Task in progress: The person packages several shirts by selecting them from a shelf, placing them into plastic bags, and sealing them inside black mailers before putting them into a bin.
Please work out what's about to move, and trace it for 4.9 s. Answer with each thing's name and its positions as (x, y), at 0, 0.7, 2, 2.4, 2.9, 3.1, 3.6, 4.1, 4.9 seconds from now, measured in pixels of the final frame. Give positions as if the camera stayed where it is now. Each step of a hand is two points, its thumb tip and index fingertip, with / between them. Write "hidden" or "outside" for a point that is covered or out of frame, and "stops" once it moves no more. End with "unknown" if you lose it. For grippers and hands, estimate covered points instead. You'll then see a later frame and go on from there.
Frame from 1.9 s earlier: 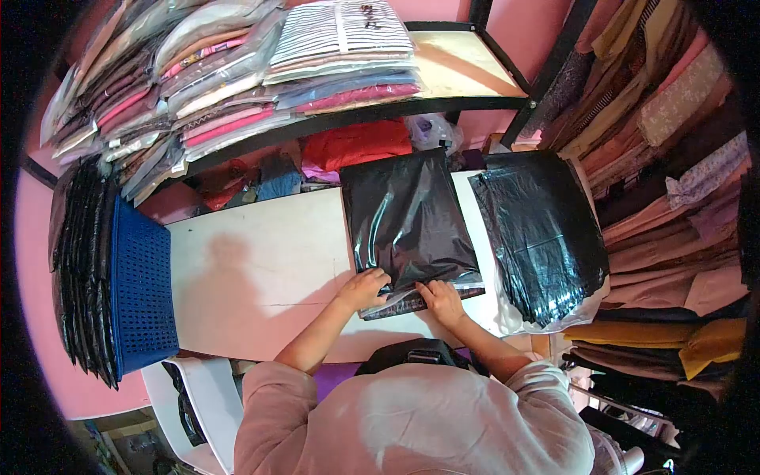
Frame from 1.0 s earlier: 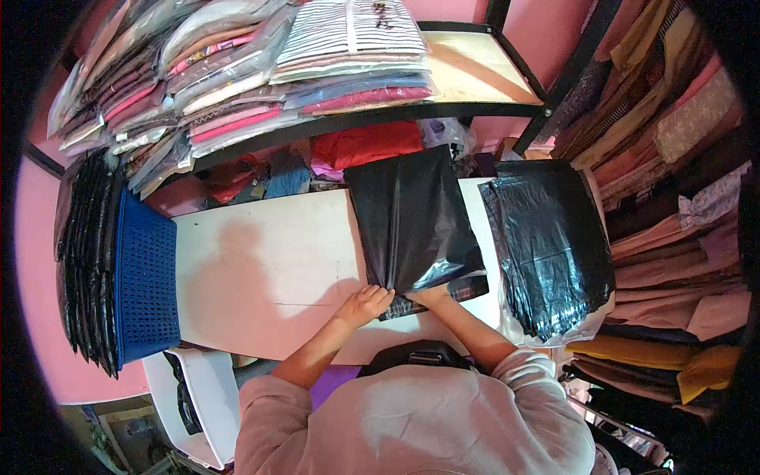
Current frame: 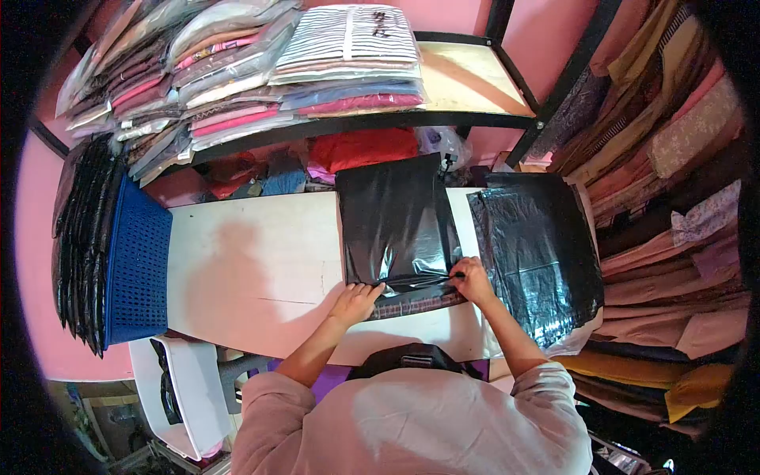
left hand: (371, 302)/(382, 285) (439, 313)/(445, 286) (351, 279)/(355, 273) (361, 278)/(354, 281) (358, 289)/(356, 286) (354, 287)/(353, 284) (351, 299)/(355, 295) stops
right hand: (454, 278)/(455, 270) (459, 278)/(455, 275) (456, 287)/(440, 277) (456, 286)/(440, 276) (403, 299)/(379, 293) (385, 301)/(361, 290) (389, 300)/(372, 286) (443, 287)/(440, 278) (450, 287)/(451, 281)

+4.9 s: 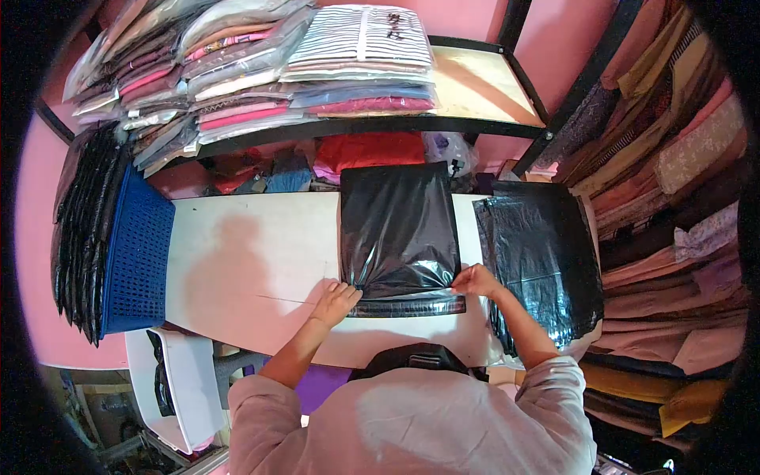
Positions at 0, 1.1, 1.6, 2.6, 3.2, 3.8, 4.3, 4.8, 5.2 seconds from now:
black plastic mailer: (400, 237) (398, 237) (399, 236) (396, 228) (396, 229) (396, 220) (401, 287) (399, 294) (402, 295)
left hand: (352, 299)/(358, 293) (429, 319)/(439, 288) (391, 293)/(402, 281) (354, 284)/(344, 287) (352, 297)/(354, 286) (327, 248)/(327, 247) (326, 222)/(325, 225) (350, 245)/(336, 244) (347, 250)/(334, 247)
right hand: (452, 293)/(453, 288) (449, 279)/(450, 275) (454, 298)/(443, 291) (454, 276)/(459, 281) (449, 294)/(443, 282) (473, 243)/(473, 238) (449, 201)/(455, 196) (402, 254)/(406, 226) (457, 279)/(472, 253)

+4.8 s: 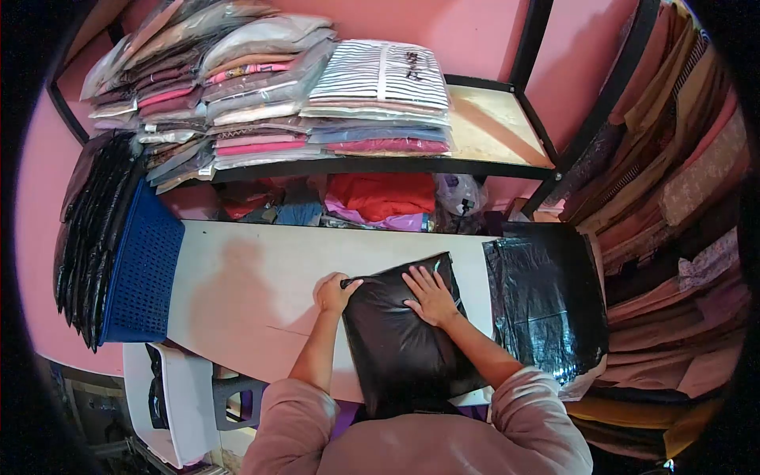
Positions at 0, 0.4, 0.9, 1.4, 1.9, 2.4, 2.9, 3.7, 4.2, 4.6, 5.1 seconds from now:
black plastic mailer: (407, 332) (410, 334) (388, 348) (354, 395) (301, 436) (193, 421) (133, 396) (165, 393) (173, 392) (157, 388) (157, 388)
left hand: (361, 282)/(346, 280) (358, 287)/(344, 284) (341, 318)/(337, 301) (308, 381)/(309, 360) (264, 424)/(268, 410) (170, 408)/(172, 393) (121, 392)/(121, 378) (155, 376)/(148, 363) (161, 381)/(153, 368) (153, 386)/(149, 378) (174, 419)/(172, 414)
right hand: (412, 293)/(417, 266) (466, 319)/(481, 294) (430, 395)/(454, 387) (403, 421)/(406, 413) (349, 459)/(366, 442) (227, 446)/(237, 432) (144, 403)/(146, 392) (171, 386)/(171, 367) (183, 393)/(188, 380) (161, 395)/(158, 388) (292, 451)/(290, 444)

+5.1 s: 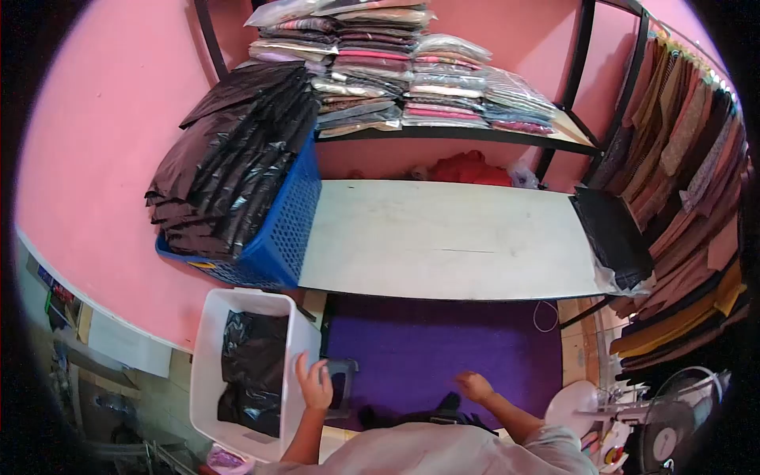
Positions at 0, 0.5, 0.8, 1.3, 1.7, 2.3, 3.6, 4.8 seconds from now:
striped shirt in clear bag: (519, 91) (519, 91) (519, 91) (519, 91) (519, 91) (519, 83) (537, 228) (534, 230)
left hand: (326, 370)/(323, 364) (438, 377)/(435, 367) (471, 320)/(472, 307) (511, 270)/(506, 253) (520, 259)/(511, 242) (520, 258)/(512, 239) (512, 250)/(509, 247) (508, 251)/(504, 248)
right hand: (458, 387)/(453, 381) (533, 385)/(530, 383) (551, 339)/(549, 334) (580, 286)/(580, 275) (570, 246)/(567, 237) (525, 105)/(520, 89) (590, 243)/(590, 234) (608, 240)/(611, 240)

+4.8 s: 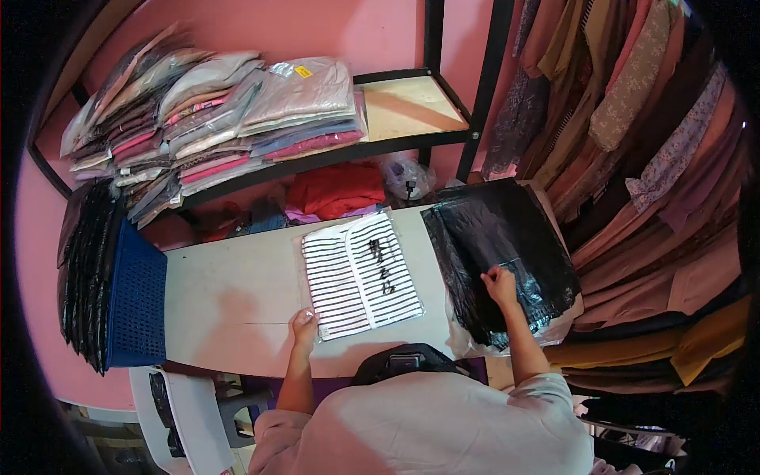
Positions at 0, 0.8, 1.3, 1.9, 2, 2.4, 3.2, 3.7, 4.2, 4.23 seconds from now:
striped shirt in clear bag: (359, 277) (284, 313) (282, 315) (274, 316) (272, 315) (270, 315) (348, 277) (487, 314) (477, 330) (477, 332)
black plastic mailer: (496, 261) (367, 277) (344, 287) (305, 315) (305, 315) (305, 315) (305, 315) (349, 308) (357, 312) (356, 313)
left hand: (317, 315)/(315, 309) (246, 350)/(246, 348) (251, 349)/(245, 348) (249, 343)/(241, 328) (254, 341)/(251, 325) (245, 336)/(261, 328) (306, 342)/(307, 333) (351, 352)/(356, 328) stops
right hand: (482, 277)/(489, 276) (330, 311)/(334, 294) (365, 311)/(365, 287) (291, 319)/(301, 303) (275, 321)/(293, 305) (252, 326)/(286, 301) (356, 293)/(350, 282) (504, 332)/(504, 324) (501, 346)/(497, 340) (501, 347)/(496, 341)

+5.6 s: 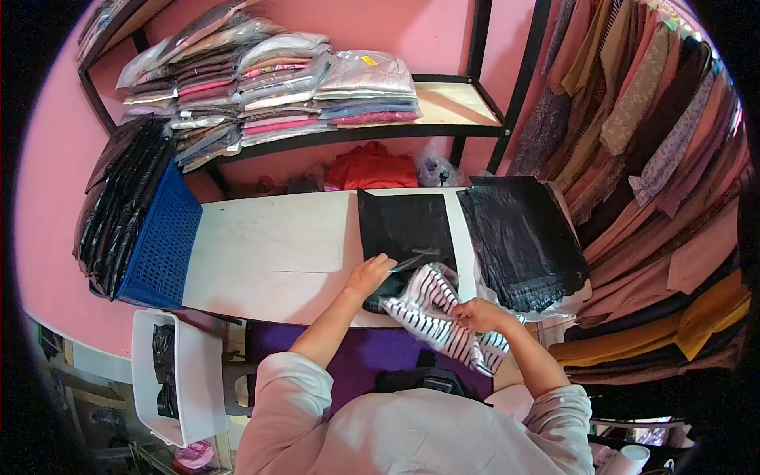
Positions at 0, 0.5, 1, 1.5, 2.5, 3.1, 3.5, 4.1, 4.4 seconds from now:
striped shirt in clear bag: (443, 318) (450, 305) (432, 298) (420, 297) (406, 292) stops
black plastic mailer: (406, 240) (394, 233) (386, 228) (367, 224) (378, 210) (395, 213) (397, 215) (398, 222) (404, 229)
left hand: (389, 271)/(394, 263) (393, 267)/(396, 260) (395, 271)/(405, 262) (370, 280)/(376, 270) (355, 284)/(355, 274) (355, 289)/(357, 280) (349, 288)/(347, 279) (352, 288)/(353, 289) (358, 287)/(360, 287)
right hand: (463, 324)/(451, 319) (464, 309)/(452, 304) (441, 301)/(433, 295) (433, 283)/(443, 254) (433, 233)/(432, 231) (443, 265)/(447, 266) (450, 269)/(454, 264) (451, 273)/(450, 274) (453, 284)/(455, 283)

